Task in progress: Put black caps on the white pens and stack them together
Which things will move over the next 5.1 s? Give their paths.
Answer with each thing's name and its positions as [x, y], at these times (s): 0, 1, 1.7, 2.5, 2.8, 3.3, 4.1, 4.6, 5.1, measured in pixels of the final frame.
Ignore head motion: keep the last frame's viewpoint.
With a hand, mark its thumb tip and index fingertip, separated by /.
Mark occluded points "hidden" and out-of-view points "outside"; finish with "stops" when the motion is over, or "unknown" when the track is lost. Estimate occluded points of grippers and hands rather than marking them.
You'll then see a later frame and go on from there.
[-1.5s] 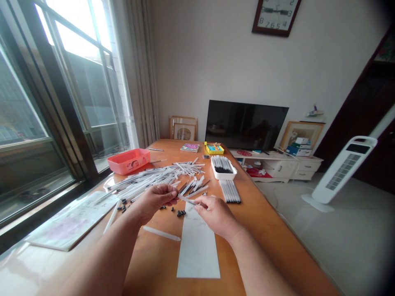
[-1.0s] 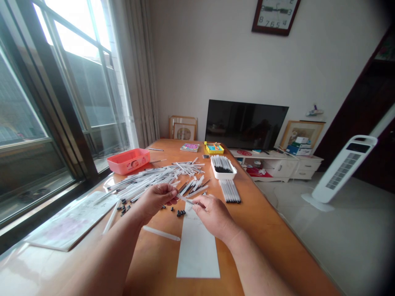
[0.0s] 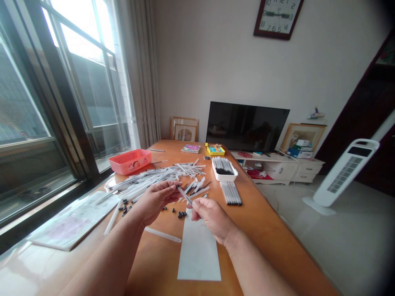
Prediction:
white pen: [186, 197] [185, 198] [186, 197] [186, 195] [186, 201] [187, 202] [188, 209] [203, 199] [204, 198]
left hand: [178, 185]/[181, 186] [178, 184]/[178, 189] [178, 185]/[181, 183] [177, 183]/[178, 186] [176, 183]/[177, 186] [177, 183]/[180, 188] [181, 185]/[183, 191] [159, 177]/[159, 181] [156, 192]/[158, 190]
right hand: [193, 200]/[194, 216] [192, 201]/[191, 216] [191, 203]/[191, 208] [192, 201]/[191, 209] [192, 201]/[187, 210] [191, 204]/[187, 214] [189, 205]/[184, 213] [201, 195]/[200, 200] [203, 194]/[203, 199]

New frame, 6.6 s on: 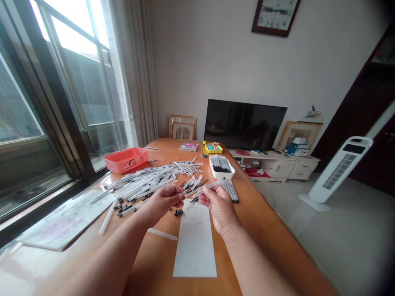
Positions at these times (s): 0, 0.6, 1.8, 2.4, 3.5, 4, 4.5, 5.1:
white pen: [201, 189] [202, 189] [202, 191] [200, 189] [236, 189] stops
left hand: [187, 195]/[186, 197] [191, 198]/[191, 200] [192, 198]/[189, 205] [189, 197]/[185, 204] [181, 188]/[179, 191] [180, 188]/[178, 193] [176, 186]/[174, 189] [169, 185]/[169, 188]
right hand: [205, 186]/[206, 189] [203, 187]/[203, 189] [200, 188]/[201, 191] [210, 183]/[209, 188] [243, 196]/[242, 195] [242, 199]/[239, 194] [244, 196]/[244, 191] [243, 195]/[245, 190]

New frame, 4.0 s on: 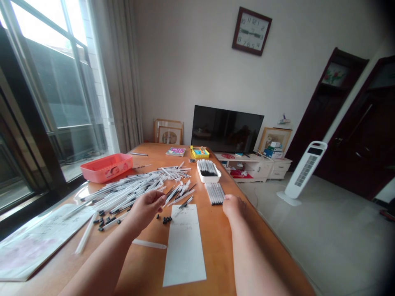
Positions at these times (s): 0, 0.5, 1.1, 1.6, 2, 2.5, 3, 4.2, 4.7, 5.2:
left hand: [169, 196]/[166, 200] [164, 194]/[163, 197] [158, 193]/[157, 196] unknown
right hand: [229, 201]/[225, 197] [230, 198]/[230, 194] [229, 198]/[231, 193] [225, 193]/[225, 187] [214, 192]/[212, 189] [210, 192]/[207, 191] [206, 195]/[202, 196] [201, 188]/[198, 194] stops

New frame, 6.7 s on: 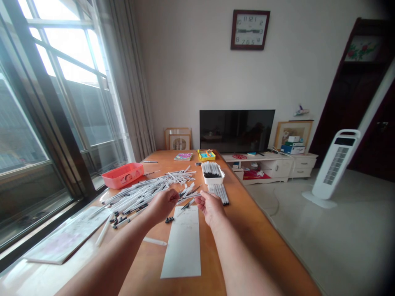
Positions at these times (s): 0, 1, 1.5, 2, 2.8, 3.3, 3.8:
white pen: [191, 196] [179, 196] [184, 195] [180, 195] [172, 204] stops
left hand: [177, 201]/[178, 201] [176, 192]/[176, 198] [161, 209]/[159, 213] [162, 216]/[161, 217] [161, 199]/[165, 196] stops
right hand: [201, 191]/[202, 193] [183, 199]/[181, 203] [185, 200]/[184, 201] [184, 202]/[183, 204] [180, 210]/[179, 211] stops

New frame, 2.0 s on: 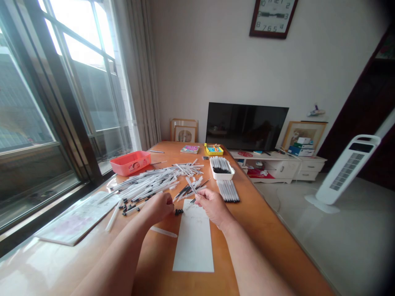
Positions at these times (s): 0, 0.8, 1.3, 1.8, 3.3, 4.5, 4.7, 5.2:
white pen: [193, 187] [185, 196] [185, 197] [185, 197] [184, 195] [182, 194] [182, 196] [185, 200]
left hand: [172, 207]/[171, 207] [174, 191]/[177, 187] [176, 190]/[177, 187] [176, 190]/[178, 188] [175, 186]/[178, 182] stops
right hand: [197, 195]/[195, 197] [193, 203]/[191, 204] [193, 203]/[190, 205] [192, 203]/[190, 206] [189, 196]/[187, 208] [184, 201]/[187, 203] [188, 197]/[184, 208] [189, 194]/[183, 207]

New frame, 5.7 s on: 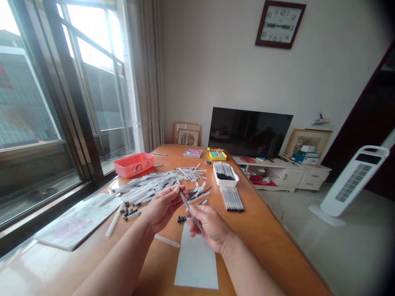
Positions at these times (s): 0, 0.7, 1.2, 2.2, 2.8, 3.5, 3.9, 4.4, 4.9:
white pen: [190, 210] [194, 210] [213, 200] [213, 200] [211, 197] [208, 195] stops
left hand: [180, 189]/[184, 187] [179, 188]/[184, 186] [163, 194]/[162, 191] [165, 200]/[166, 202] [185, 193]/[184, 194] [194, 198]/[192, 200] [197, 202]/[196, 205] stops
right hand: [192, 204]/[186, 216] [196, 203]/[189, 211] [212, 193]/[209, 197] [212, 193]/[208, 197] [213, 192]/[213, 195] [210, 192]/[212, 194] [209, 193]/[210, 195] stops

